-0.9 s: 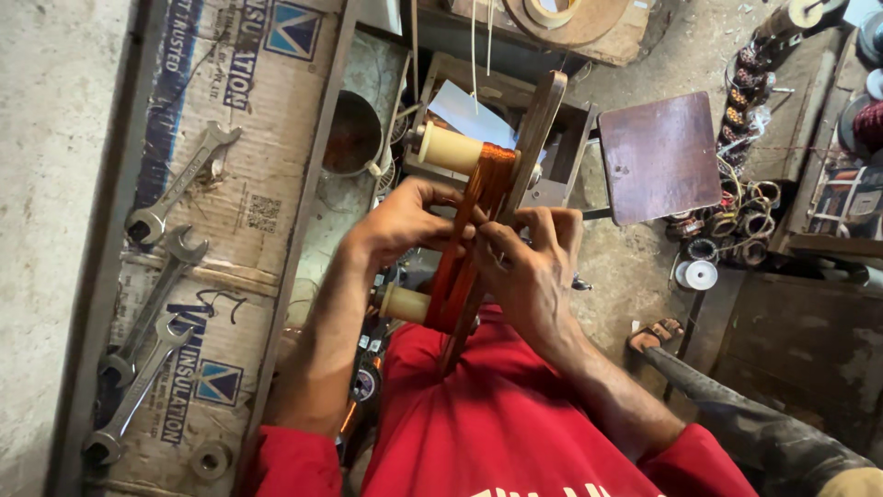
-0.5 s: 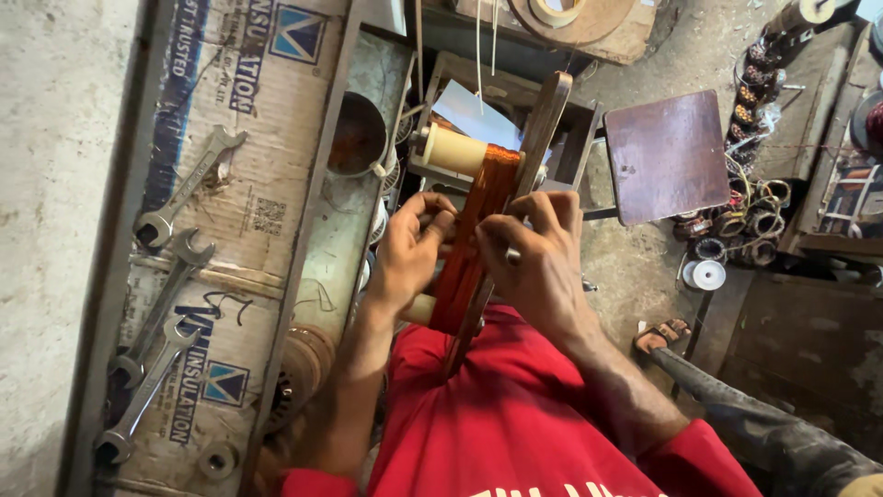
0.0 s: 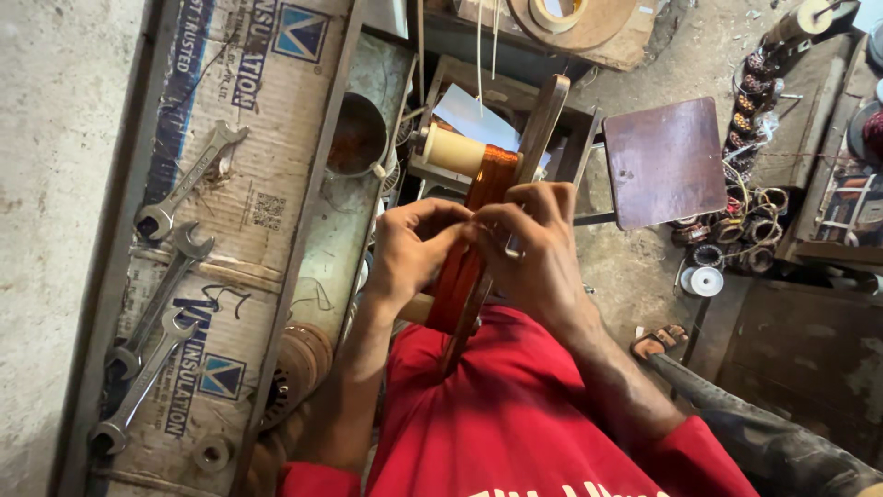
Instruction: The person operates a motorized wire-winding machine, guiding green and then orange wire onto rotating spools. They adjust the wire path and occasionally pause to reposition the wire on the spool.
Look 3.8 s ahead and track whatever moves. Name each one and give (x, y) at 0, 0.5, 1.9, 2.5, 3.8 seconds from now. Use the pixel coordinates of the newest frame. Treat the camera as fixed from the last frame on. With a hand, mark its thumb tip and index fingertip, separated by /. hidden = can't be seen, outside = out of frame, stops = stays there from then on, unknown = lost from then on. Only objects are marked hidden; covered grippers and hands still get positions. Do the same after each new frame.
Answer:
wooden winding arm with two cream spools and copper coil: (494, 231) (494, 229) (499, 240) (488, 253) (516, 272)
left hand: (470, 223)/(471, 210) (458, 229)/(465, 219) (488, 250)/(486, 222) (427, 313)/(434, 287) (457, 371)/(445, 356)
right hand: (473, 233)/(482, 212) (480, 218)/(476, 204) (506, 236)/(511, 225) (485, 154)/(476, 137) outside

